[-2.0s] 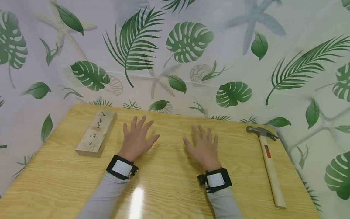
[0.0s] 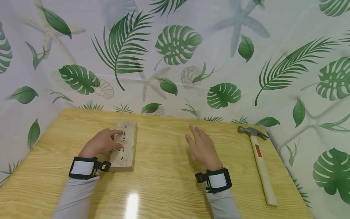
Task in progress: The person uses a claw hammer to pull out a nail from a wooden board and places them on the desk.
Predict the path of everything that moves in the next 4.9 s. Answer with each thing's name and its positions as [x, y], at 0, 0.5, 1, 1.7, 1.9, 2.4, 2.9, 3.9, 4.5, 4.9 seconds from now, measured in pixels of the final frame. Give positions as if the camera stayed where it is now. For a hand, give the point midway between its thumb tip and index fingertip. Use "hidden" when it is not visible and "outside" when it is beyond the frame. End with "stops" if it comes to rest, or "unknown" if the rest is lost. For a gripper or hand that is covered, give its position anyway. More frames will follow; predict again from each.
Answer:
wooden board: [124, 146] [150, 149] [171, 153] [174, 155] stops
claw hammer: [259, 157] [259, 157] [259, 157] [259, 157] [259, 157] [260, 157] [266, 157] [214, 140] [168, 148] [166, 152]
small dark nail: [124, 137] [148, 140] [168, 145] [171, 146] [171, 146] [171, 146] [171, 146] [171, 146] hidden hidden
small dark nail: [124, 133] [147, 135] [165, 141] stops
small dark nail: [125, 126] [147, 129] [161, 134] [164, 135] stops
left hand: [133, 136] [154, 139] [169, 144] [167, 142] [166, 142] [163, 140] [163, 137] [175, 136] [174, 145] [169, 150]
right hand: [192, 128] [193, 129] [193, 129] [219, 137] [245, 147] [262, 176] [273, 175] [235, 155] [195, 152] [186, 146]

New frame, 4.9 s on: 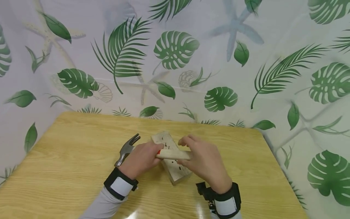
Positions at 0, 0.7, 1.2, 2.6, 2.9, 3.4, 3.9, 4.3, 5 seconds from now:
claw hammer: [165, 154] [166, 145] [179, 154] [172, 120] [172, 122] [179, 135] [189, 146] [199, 148] [201, 154]
small dark nail: hidden hidden hidden hidden hidden [167, 145] [172, 144] [176, 144] [173, 148]
left hand: [167, 153] [174, 147] [185, 154] [163, 146] [163, 145] [163, 146] [164, 146] [168, 143] [176, 149]
right hand: [184, 149] [193, 127] [206, 136] [173, 87] [173, 90] [191, 105] [211, 123] [224, 128] [232, 133]

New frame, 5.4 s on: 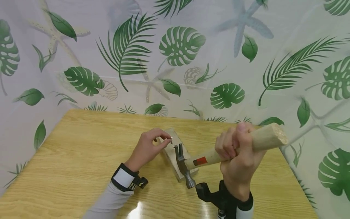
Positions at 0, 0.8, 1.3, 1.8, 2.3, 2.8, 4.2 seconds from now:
claw hammer: [209, 158] [210, 158] [211, 157] [208, 154] [197, 146] [183, 122] [174, 115]
small dark nail: [170, 139] [117, 139] [117, 141] stops
left hand: [176, 137] [127, 139] [127, 142] [162, 134] [168, 141] stops
right hand: [239, 134] [234, 132] [234, 131] [227, 130] [209, 119] [183, 90] [173, 84]

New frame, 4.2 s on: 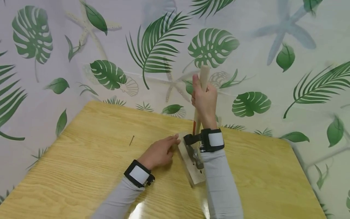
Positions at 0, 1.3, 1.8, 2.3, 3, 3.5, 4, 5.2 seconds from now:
claw hammer: [197, 119] [223, 153] [230, 160] [231, 164] [238, 165] stops
small dark nail: hidden [195, 142] [198, 147] [192, 150] [190, 148] [184, 137] [147, 130] hidden
left hand: [182, 142] [183, 143] [195, 144] [195, 151] [197, 148] [192, 138] [158, 131] [147, 138]
right hand: [199, 87] [248, 136] [258, 142] [259, 144] [267, 146] [264, 142] [264, 140] [258, 138]

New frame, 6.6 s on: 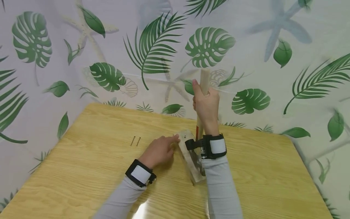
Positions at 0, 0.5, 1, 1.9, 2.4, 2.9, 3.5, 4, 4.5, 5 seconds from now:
claw hammer: [200, 124] [189, 114] [188, 108] [198, 126] [206, 136] [220, 143] [228, 159] [228, 159] [231, 159] [232, 160]
small dark nail: [185, 137] [185, 137] [185, 137] [186, 134] [190, 133] [195, 134] [190, 148] [177, 132] [146, 134] [143, 139]
left hand: [182, 141] [181, 141] [181, 140] [182, 140] [182, 140] [185, 139] [195, 147] [185, 133] [156, 135] [152, 139]
right hand: [198, 91] [182, 85] [183, 80] [204, 96] [218, 114] [244, 128] [255, 133] [250, 132] stops

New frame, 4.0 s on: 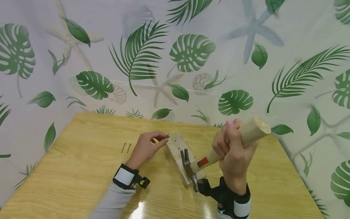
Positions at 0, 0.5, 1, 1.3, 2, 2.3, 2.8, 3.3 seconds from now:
claw hammer: [211, 158] [214, 158] [214, 158] [220, 157] [247, 174] [256, 172] [253, 169] [233, 162]
small dark nail: [167, 136] [137, 139] [135, 144] [135, 145] hidden hidden hidden hidden
left hand: [174, 136] [146, 139] [143, 143] [144, 144] [144, 138] [147, 136] [151, 137] [159, 140]
right hand: [230, 131] [230, 129] [230, 129] [240, 129] [260, 133] [262, 133] [250, 131] [232, 129]

